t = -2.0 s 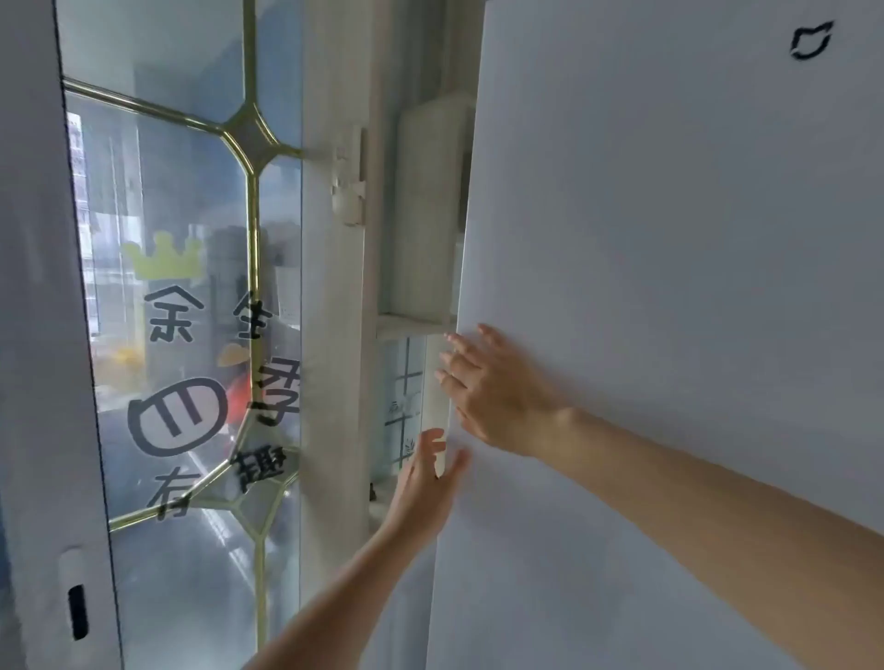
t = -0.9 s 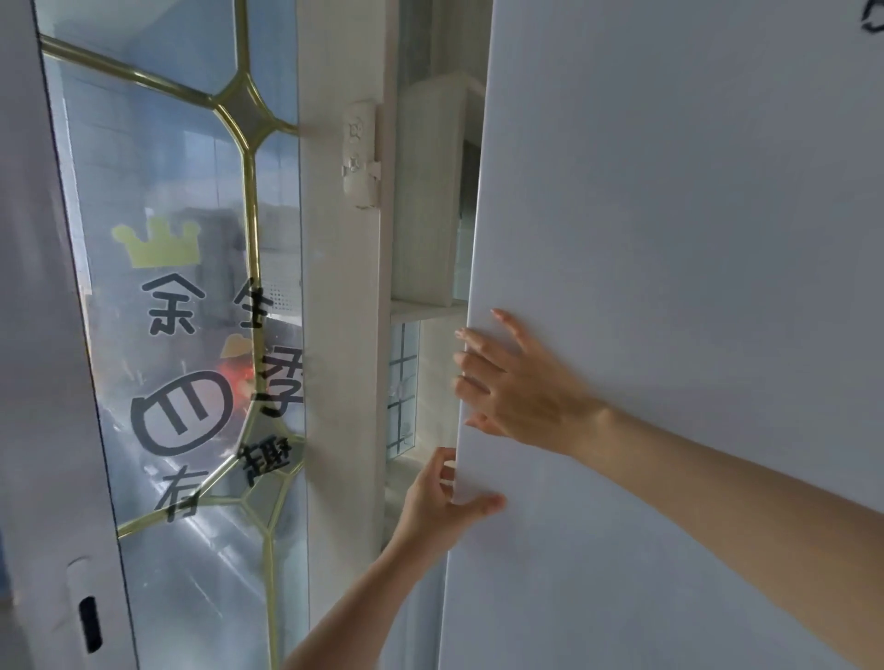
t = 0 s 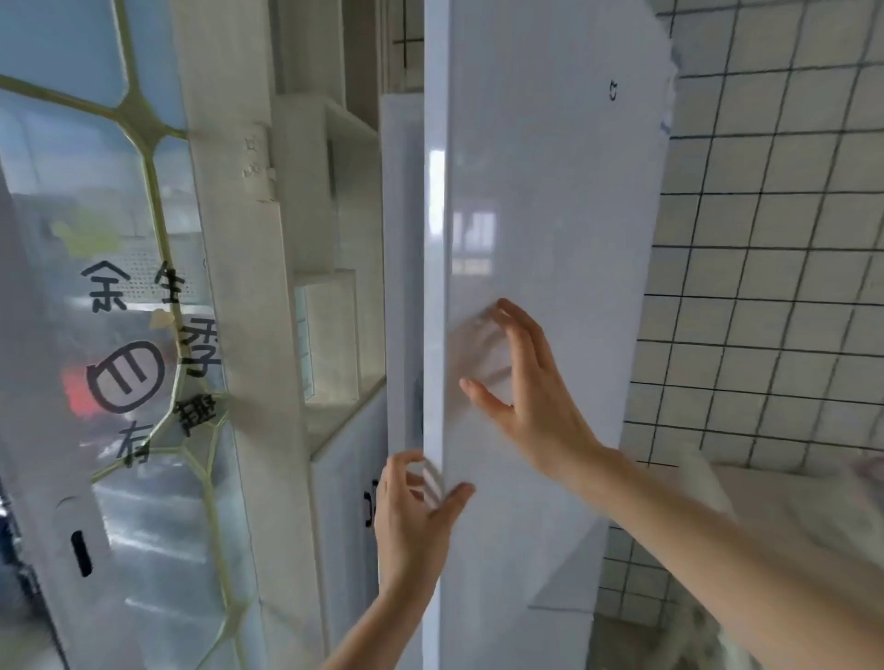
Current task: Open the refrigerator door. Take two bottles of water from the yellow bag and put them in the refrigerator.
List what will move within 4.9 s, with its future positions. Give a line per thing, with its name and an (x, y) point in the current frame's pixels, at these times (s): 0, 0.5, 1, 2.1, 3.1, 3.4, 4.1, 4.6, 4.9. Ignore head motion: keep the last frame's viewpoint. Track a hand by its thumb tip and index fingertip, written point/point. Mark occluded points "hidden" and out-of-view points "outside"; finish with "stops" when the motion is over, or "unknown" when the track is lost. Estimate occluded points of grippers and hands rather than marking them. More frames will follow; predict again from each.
white refrigerator door: (539, 318) (615, 349) (734, 362) (853, 390) outside stops
left hand: (472, 487)/(430, 467) (653, 562)/(577, 485) outside/(853, 542) outside outside outside outside outside outside
right hand: (463, 377)/(494, 308) (630, 450)/(674, 354) outside outside outside outside outside outside outside

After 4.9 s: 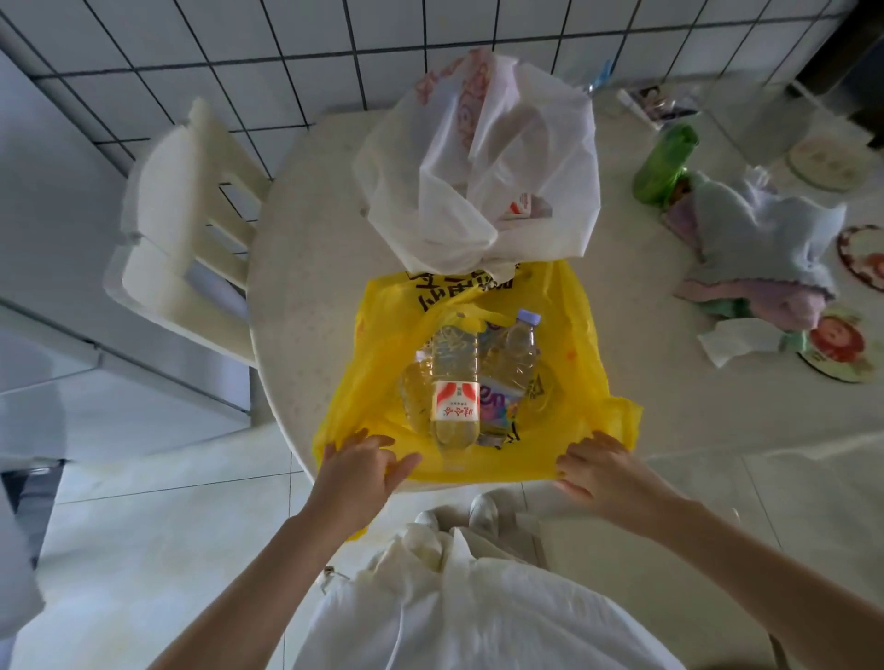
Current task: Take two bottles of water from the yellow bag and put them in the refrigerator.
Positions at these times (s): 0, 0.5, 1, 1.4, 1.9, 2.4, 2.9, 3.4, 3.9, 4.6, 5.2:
yellow plastic bag: (477, 380) (466, 378) (473, 369) (463, 370) stops
water bottle with red label and white cap: (456, 391) (456, 391) (456, 391) (456, 391) (456, 391) (456, 392) (452, 387) (449, 364) (358, 329) outside outside
blue-tinted water bottle with purple label: (506, 380) (506, 380) (506, 380) (506, 380) (506, 380) (506, 363) (506, 367) (510, 354) (488, 358) outside outside
left hand: (420, 458)/(401, 474) (371, 404)/(366, 368) (397, 338)/(390, 284) (361, 348)/(350, 297) (357, 350)/(359, 322) (439, 398)/(490, 379) (425, 381)/(458, 373) (436, 366)/(457, 336) (394, 350)/(339, 327) outside outside
right hand: (556, 482)/(571, 489) (555, 384)/(555, 369) (563, 319)/(581, 267) (581, 305)/(564, 271) (566, 319)/(561, 279) (498, 362)/(533, 338) (474, 380)/(512, 369) (483, 380)/(532, 350) (471, 374)/(517, 330) outside/(421, 599) outside

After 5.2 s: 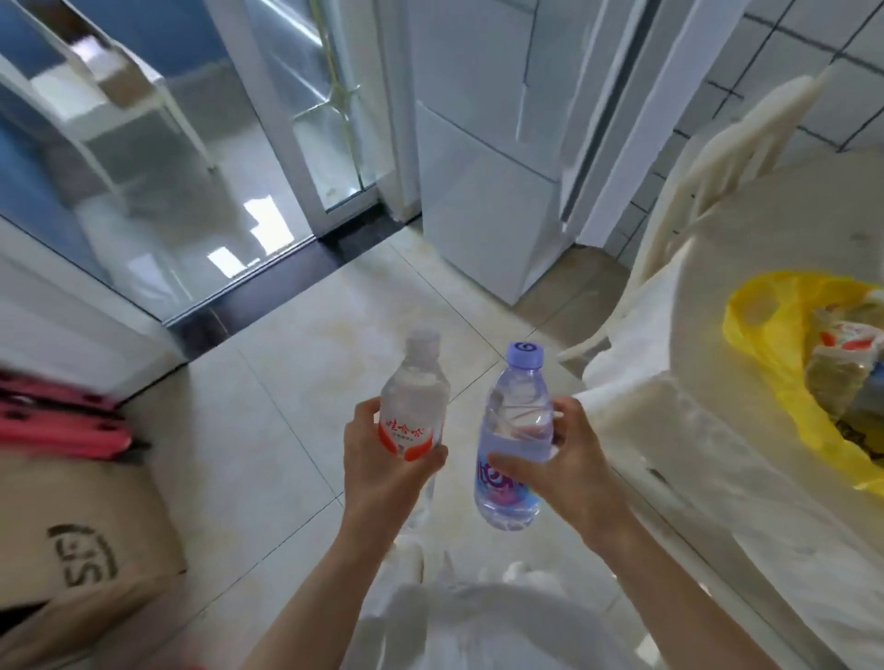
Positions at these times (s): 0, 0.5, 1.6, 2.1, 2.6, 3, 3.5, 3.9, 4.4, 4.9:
water bottle with red label and white cap: (410, 428) (245, 320) outside outside outside outside outside outside outside outside
blue-tinted water bottle with purple label: (514, 439) (347, 334) (390, 38) outside outside outside outside outside outside outside
left hand: (450, 452)/(400, 403) (283, 334)/(237, 306) (352, 16)/outside outside outside outside outside outside outside outside
right hand: (486, 448)/(518, 423) (301, 335)/(346, 302) (360, 23)/outside outside outside outside outside outside outside outside

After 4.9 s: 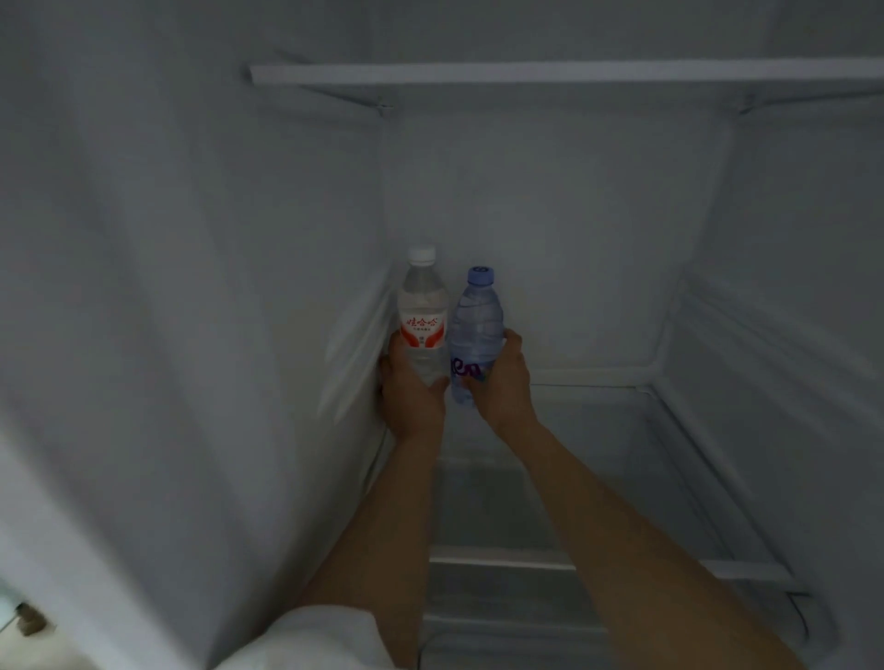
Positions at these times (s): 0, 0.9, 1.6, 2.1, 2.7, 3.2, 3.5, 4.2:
left hand: (451, 379)/(400, 335) (458, 470)/(435, 420) outside unknown
right hand: (462, 371)/(491, 338) (525, 468)/(546, 432) unknown

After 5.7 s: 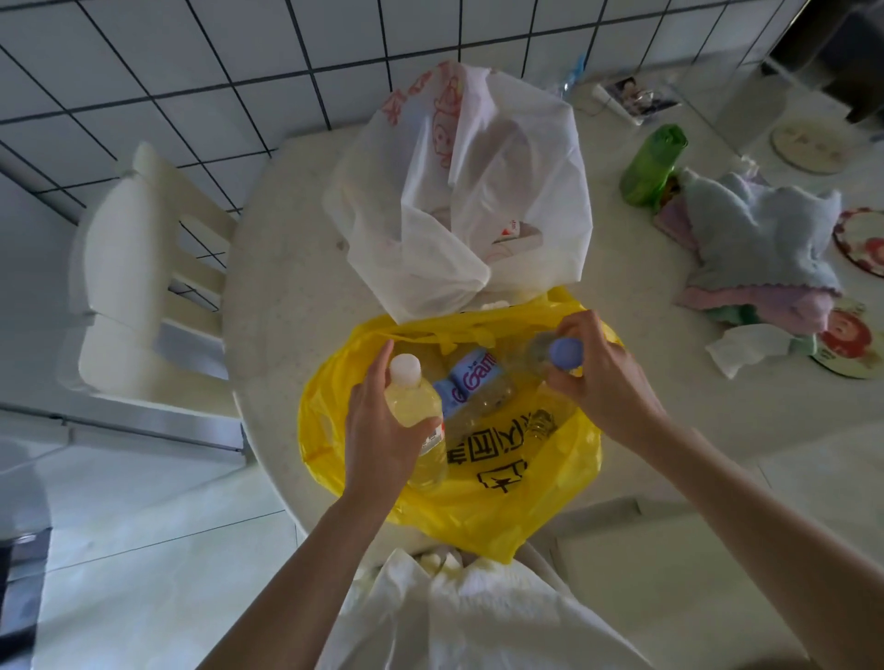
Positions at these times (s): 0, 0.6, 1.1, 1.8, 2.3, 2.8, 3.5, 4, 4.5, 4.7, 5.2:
water bottle with red label and white cap: (416, 421) (413, 449) (407, 430) (432, 495) outside outside outside outside outside outside outside
clear water bottle with blue cap: (550, 354) (539, 347) (541, 341) (576, 458) (571, 638) outside outside outside outside outside outside
left hand: (444, 416)/(388, 342) (446, 472)/(405, 416) (437, 448)/(399, 409) (477, 521)/(422, 465) outside outside outside outside outside outside outside
right hand: (544, 370)/(563, 335) (519, 376)/(550, 319) (510, 358)/(542, 323) (549, 510)/(566, 425) outside/(551, 646) outside outside outside outside outside outside

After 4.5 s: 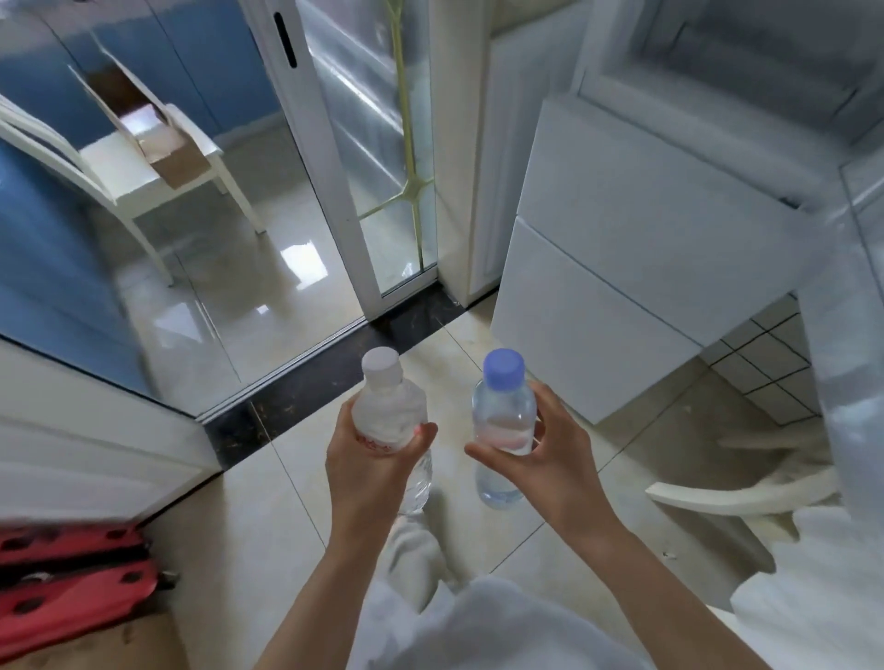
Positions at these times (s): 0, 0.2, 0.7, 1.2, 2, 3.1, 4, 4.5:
water bottle with red label and white cap: (394, 426) (409, 328) (497, 146) outside outside outside outside outside
clear water bottle with blue cap: (503, 426) (499, 336) (569, 152) outside outside outside outside outside
left hand: (436, 427)/(388, 393) (444, 337)/(407, 300) (521, 160)/(503, 128) outside outside outside outside outside
right hand: (465, 450)/(501, 393) (462, 348)/(504, 311) (531, 155)/(581, 133) outside outside outside outside outside

